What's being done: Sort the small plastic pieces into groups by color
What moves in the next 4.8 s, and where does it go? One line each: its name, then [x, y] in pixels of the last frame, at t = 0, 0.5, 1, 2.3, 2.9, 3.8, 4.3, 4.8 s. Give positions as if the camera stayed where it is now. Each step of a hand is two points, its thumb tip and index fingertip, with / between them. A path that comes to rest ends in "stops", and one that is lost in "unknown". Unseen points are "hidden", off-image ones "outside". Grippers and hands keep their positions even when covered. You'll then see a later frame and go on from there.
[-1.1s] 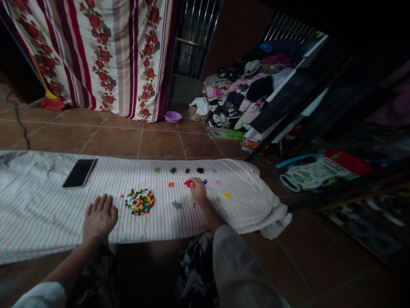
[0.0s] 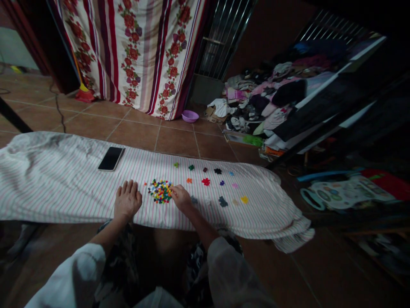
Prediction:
small yellow plastic piece: hidden [170, 187] [181, 193] [245, 203] [244, 202] hidden hidden hidden
small red plastic piece: hidden hidden hidden hidden hidden hidden [169, 186] [180, 183]
right hand: [173, 193]/[167, 190] [171, 192]/[168, 191] [181, 192]/[180, 193] [247, 206]/[246, 205] [246, 206]/[243, 205] [177, 191]/[172, 188] [172, 188]/[169, 187] [181, 186]/[178, 184]

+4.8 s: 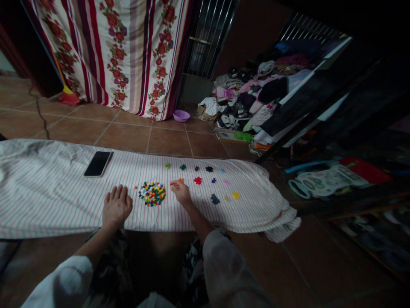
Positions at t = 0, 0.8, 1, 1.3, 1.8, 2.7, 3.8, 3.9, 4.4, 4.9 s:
small red plastic piece: [172, 184] [205, 179] [204, 177] [201, 178] hidden hidden hidden hidden hidden hidden
small brown plastic piece: hidden hidden hidden hidden hidden hidden [158, 186] [159, 185] [179, 175] [198, 169]
right hand: [172, 187]/[169, 185] [207, 180]/[203, 179] [207, 178]/[203, 176] [204, 178]/[200, 178] [203, 179]/[200, 178] [157, 192]/[155, 194] [160, 189]/[158, 188] [160, 189]/[158, 188] [181, 178]/[177, 175] [201, 171]/[198, 170]

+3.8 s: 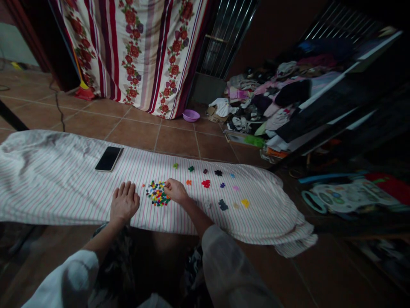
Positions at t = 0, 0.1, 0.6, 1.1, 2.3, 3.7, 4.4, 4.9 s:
small brown plastic piece: [165, 186] [166, 185] [187, 177] [207, 172] [205, 172] hidden hidden hidden
right hand: [167, 189]/[165, 188] [167, 189]/[166, 188] [189, 180]/[185, 177] [210, 174]/[206, 172] [209, 173]/[205, 174] [167, 204]/[163, 203] [164, 197]/[161, 196] [163, 194]/[162, 197]

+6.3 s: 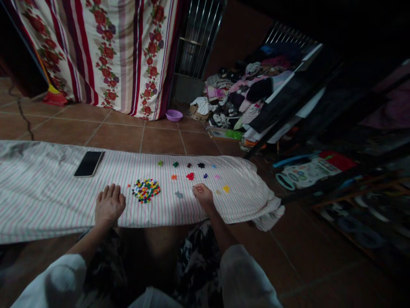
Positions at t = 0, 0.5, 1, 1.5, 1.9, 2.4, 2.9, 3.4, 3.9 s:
small dark gray plastic piece: [194, 188] [207, 192] [205, 191] hidden hidden hidden hidden hidden hidden
right hand: [193, 188]/[195, 190] [208, 193]/[208, 194] [208, 191]/[205, 191] [165, 205]/[160, 204] [150, 206]/[144, 206] [150, 199]/[143, 197] [144, 204]/[137, 204] [150, 200]/[145, 199] [139, 199]/[141, 197]

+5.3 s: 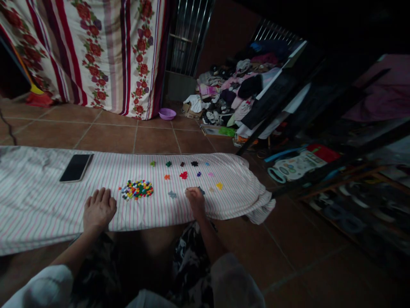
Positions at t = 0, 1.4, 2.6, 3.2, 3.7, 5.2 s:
small black plastic piece: [187, 192] [197, 163] hidden hidden hidden hidden
right hand: [187, 191]/[188, 192] [197, 162]/[196, 162] [187, 167]/[185, 165] [142, 198]/[137, 196] [135, 196]/[134, 195] [150, 188]/[149, 187]

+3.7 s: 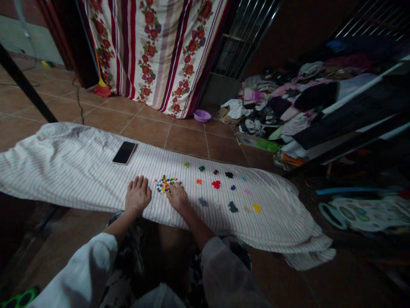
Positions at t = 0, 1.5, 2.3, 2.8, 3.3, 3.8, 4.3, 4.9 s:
small purple plastic piece: hidden [182, 186] [222, 188] [238, 192] [235, 190] [234, 188] hidden hidden
right hand: [168, 192]/[166, 191] [183, 189]/[182, 187] [224, 190]/[221, 188] [238, 195]/[235, 191] [236, 193]/[232, 188] [236, 193]/[233, 187] [232, 191]/[228, 186] [184, 196]/[179, 192]

